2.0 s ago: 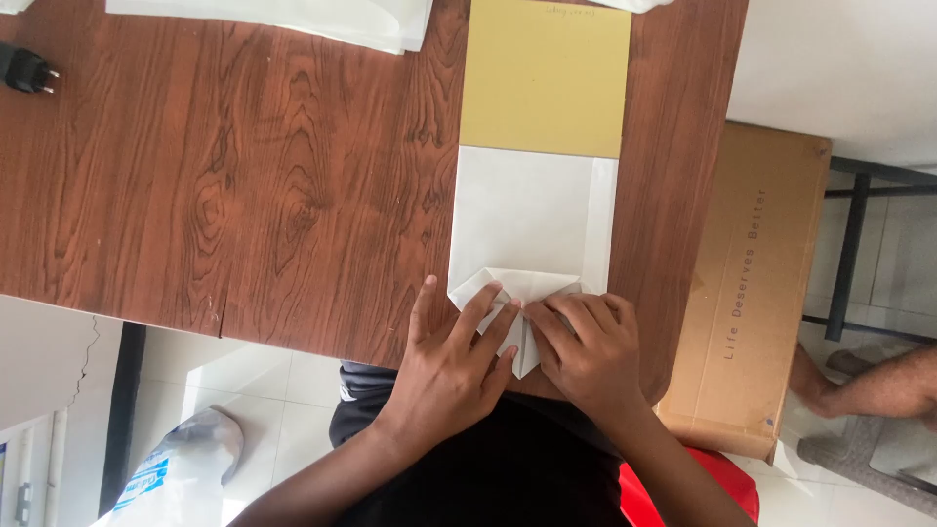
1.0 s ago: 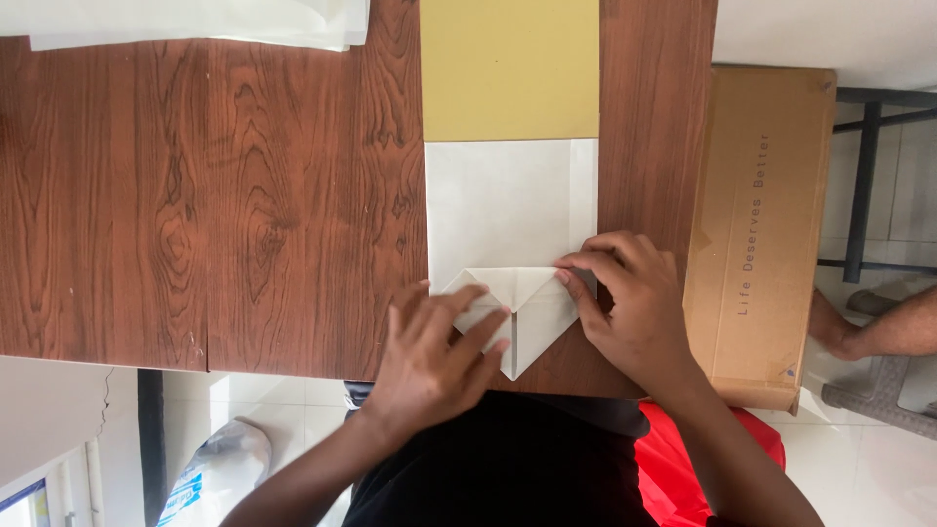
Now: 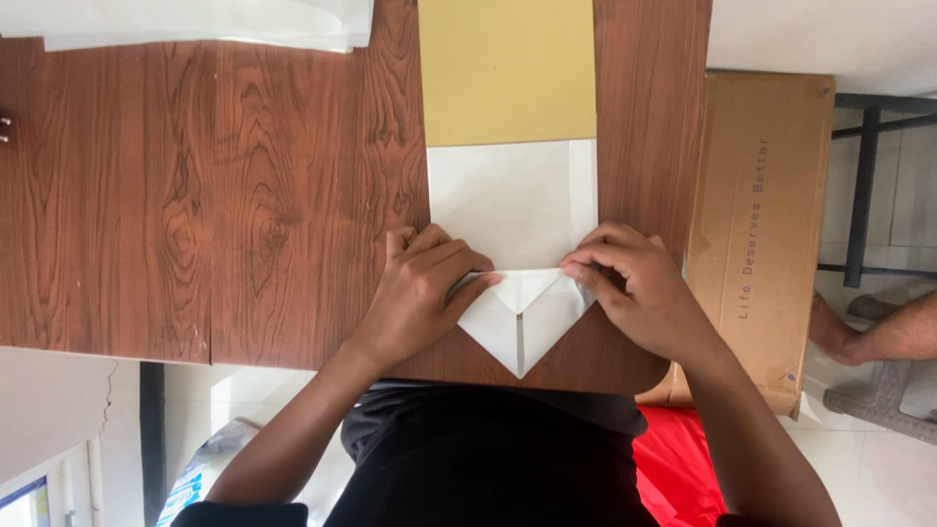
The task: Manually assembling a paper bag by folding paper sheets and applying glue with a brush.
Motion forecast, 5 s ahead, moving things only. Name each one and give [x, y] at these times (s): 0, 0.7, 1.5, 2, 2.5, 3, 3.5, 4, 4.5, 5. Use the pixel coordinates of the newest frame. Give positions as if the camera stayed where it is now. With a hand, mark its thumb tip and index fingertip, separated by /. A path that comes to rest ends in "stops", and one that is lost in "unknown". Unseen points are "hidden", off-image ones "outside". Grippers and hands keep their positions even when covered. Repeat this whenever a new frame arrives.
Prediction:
white paper bag: [514, 243] [520, 243] [518, 245] [512, 236] [511, 229] [514, 236] [510, 244] [509, 252] [501, 249] [491, 253]
left hand: [489, 275]/[489, 273] [552, 273]/[552, 270] [483, 289]/[484, 265] [479, 295]/[470, 275] [456, 286]/[481, 276] [456, 309]/[495, 279] [464, 313]/[514, 293] [484, 306]/[483, 284] [457, 289]/[468, 274] [482, 320]/[471, 296]
right hand: [566, 266]/[563, 277] [579, 271]/[573, 269] [562, 262]/[571, 253] [530, 339]/[512, 301] [547, 332]/[538, 291] [524, 342]/[516, 298] [691, 180]/[674, 176] outside outside outside

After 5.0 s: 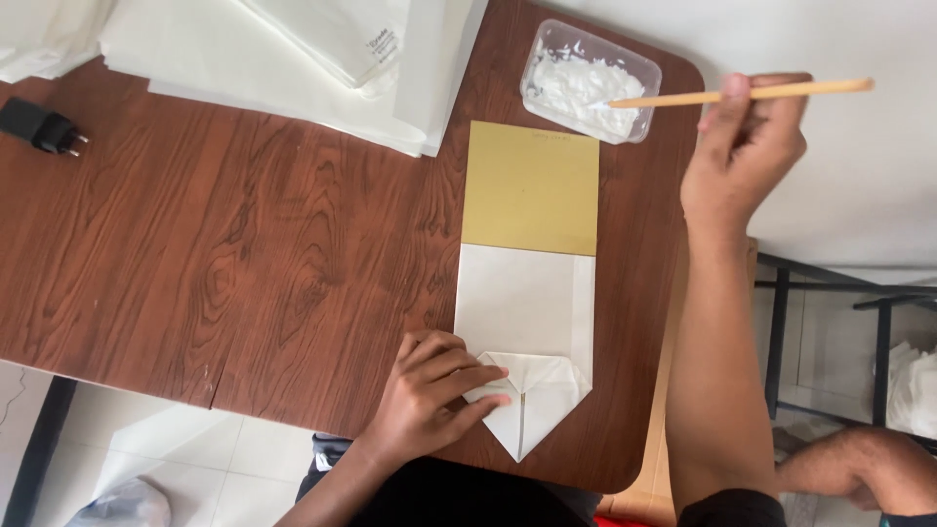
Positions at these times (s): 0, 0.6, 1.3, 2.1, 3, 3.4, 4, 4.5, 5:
wooden glue brush: [728, 95] [688, 429] outside outside outside outside outside outside outside
left hand: [508, 396]/[502, 372] [496, 411]/[500, 362] [495, 397]/[502, 365] [489, 384]/[504, 365] [483, 381]/[503, 361] [483, 380]/[506, 361] [500, 391]/[510, 361] stops
right hand: [747, 80]/[738, 92] [760, 457]/[800, 482] outside outside outside outside outside outside outside

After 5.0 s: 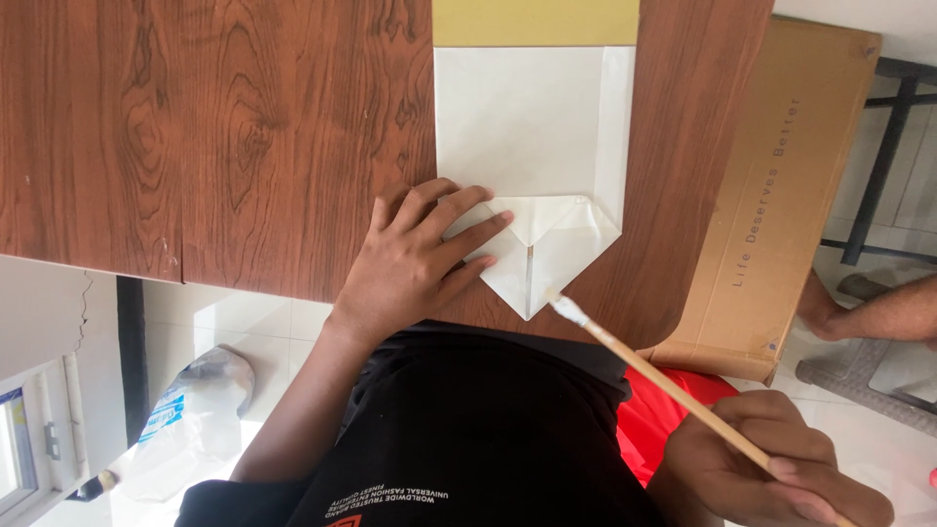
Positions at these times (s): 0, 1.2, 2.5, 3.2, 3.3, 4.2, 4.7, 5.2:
white paper bag: [531, 168] [530, 170] [508, 181] [521, 164] [522, 169] [520, 184] [519, 180] [521, 171]
wooden glue brush: [700, 411] [735, 413] outside hidden hidden hidden hidden hidden
left hand: [494, 252]/[504, 216] [493, 254]/[503, 217] [472, 253]/[476, 224] [499, 279]/[500, 222] [500, 277]/[502, 224] [512, 295]/[514, 248] [504, 293]/[513, 244] [491, 309]/[512, 240]
right hand: [838, 510]/[792, 465] [866, 486]/[825, 457] outside [713, 160]/[708, 203] [585, 297]/[579, 309] [533, 326]/[530, 332] [529, 319]/[541, 333] [543, 273]/[553, 288]

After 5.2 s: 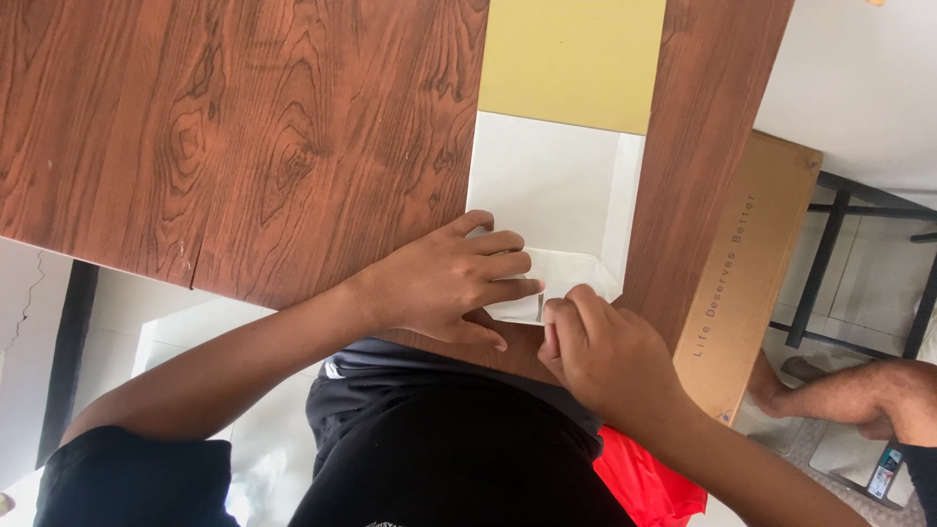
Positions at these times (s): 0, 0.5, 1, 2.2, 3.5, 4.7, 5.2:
left hand: [507, 346]/[535, 284] [517, 310]/[538, 282] [520, 305]/[538, 283] [504, 271]/[574, 276] [530, 305]/[582, 249] [521, 305]/[559, 258] [518, 315]/[530, 276]
right hand: [562, 317]/[569, 333] [542, 377]/[567, 369] [558, 363]/[544, 360] [564, 298]/[562, 298] [555, 276]/[596, 268] [573, 323]/[610, 270] [567, 284]/[567, 266]

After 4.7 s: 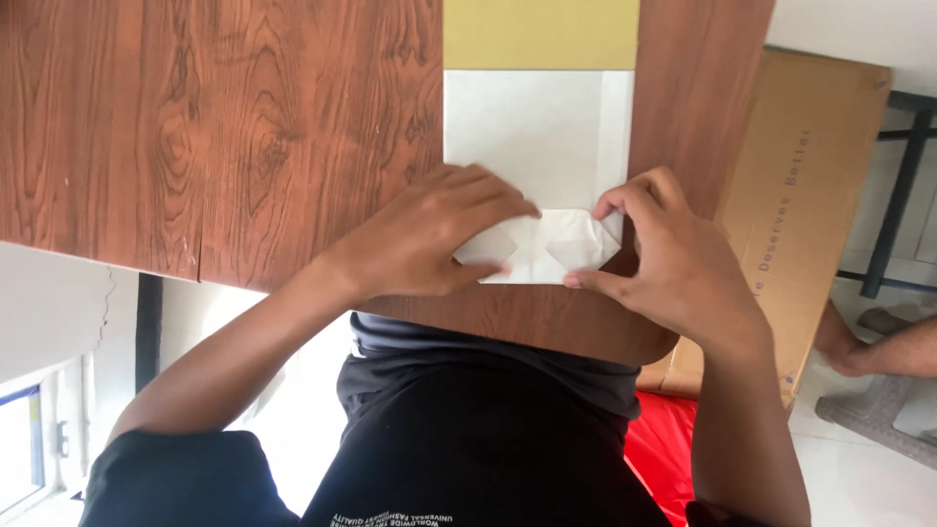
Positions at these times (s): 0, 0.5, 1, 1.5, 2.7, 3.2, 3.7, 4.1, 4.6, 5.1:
white paper bag: [536, 177] [533, 168] [535, 162] [537, 163] [536, 172] [534, 175] [531, 175] [530, 174] [527, 177] [512, 269]
yellow cardboard template: [540, 38] [540, 38] [540, 38] [540, 38] [540, 38] [540, 38] [540, 38] [540, 38] [540, 38] [508, 118]
left hand: [502, 270]/[533, 217] [496, 280]/[506, 239] [484, 275]/[499, 236] [498, 283]/[510, 226] [496, 277]/[522, 240] [495, 280]/[522, 244] [506, 249]/[521, 236] [503, 255]/[525, 242] [512, 336]/[505, 276] [498, 374]/[510, 379]
right hand: [561, 284]/[601, 225] [545, 244]/[544, 224] [540, 230]/[541, 235] [542, 235]/[544, 242] [545, 268]/[591, 197] [556, 285]/[587, 202] [534, 264]/[548, 196] [544, 253]/[544, 254] [531, 308]/[535, 277] [544, 387]/[538, 393]

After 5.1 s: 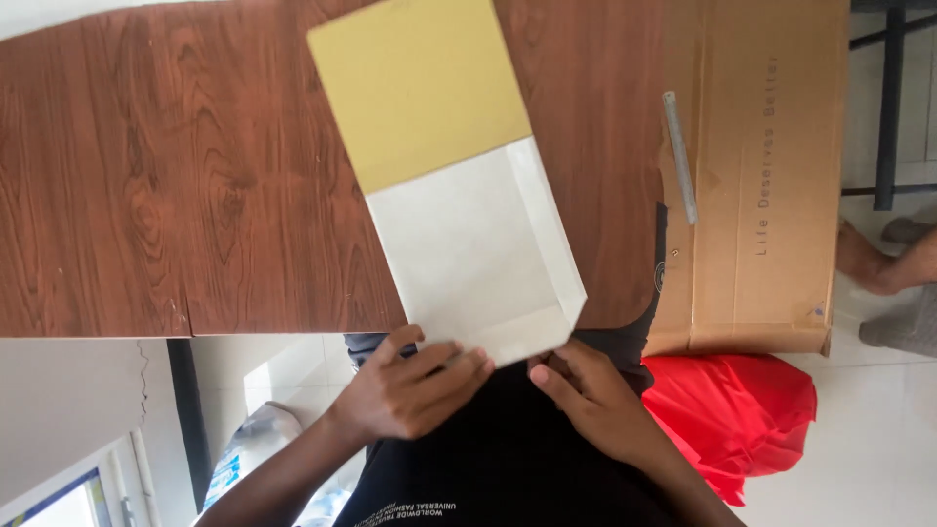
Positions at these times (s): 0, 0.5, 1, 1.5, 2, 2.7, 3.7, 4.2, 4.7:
white paper bag: [476, 261] [503, 300] [502, 459] hidden hidden hidden [264, 201] [456, 102] hidden
yellow cardboard template: [433, 122] [411, 120] outside hidden hidden hidden hidden outside outside
left hand: [478, 363]/[490, 364] [383, 395]/[337, 338] unknown
right hand: [533, 367]/[533, 375] [561, 409]/[539, 419] [524, 405]/[520, 376] [581, 487]/[558, 462] outside [626, 461]/[604, 459] [508, 305]/[551, 333] [530, 242]/[523, 190] unknown

